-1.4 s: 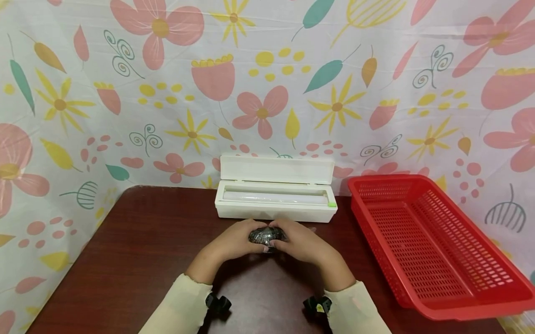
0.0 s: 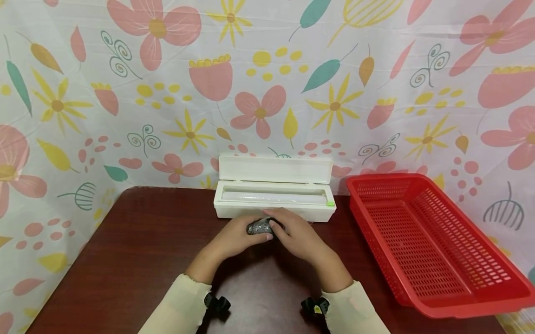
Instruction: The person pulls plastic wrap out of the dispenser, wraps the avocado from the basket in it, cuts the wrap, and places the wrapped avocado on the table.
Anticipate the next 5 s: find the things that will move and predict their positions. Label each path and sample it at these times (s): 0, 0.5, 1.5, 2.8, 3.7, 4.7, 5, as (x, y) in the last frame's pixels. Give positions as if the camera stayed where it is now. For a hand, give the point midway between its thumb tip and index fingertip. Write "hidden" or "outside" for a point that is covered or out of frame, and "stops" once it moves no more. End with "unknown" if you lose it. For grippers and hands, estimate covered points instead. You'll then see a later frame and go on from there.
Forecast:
right hand: (274, 218) (275, 211) (284, 205) (285, 211) (283, 213) stops

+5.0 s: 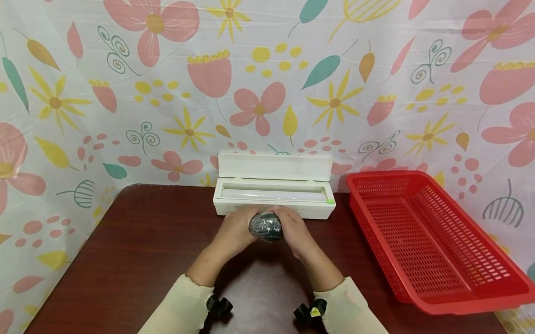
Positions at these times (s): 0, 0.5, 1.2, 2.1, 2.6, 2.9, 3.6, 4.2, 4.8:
left hand: (275, 225) (264, 208) (267, 203) (269, 201) (274, 207) (274, 209) (264, 205) (270, 210) (275, 210)
right hand: (279, 211) (287, 204) (284, 203) (280, 205) (282, 202) (282, 203) (276, 208) (279, 212) (288, 204)

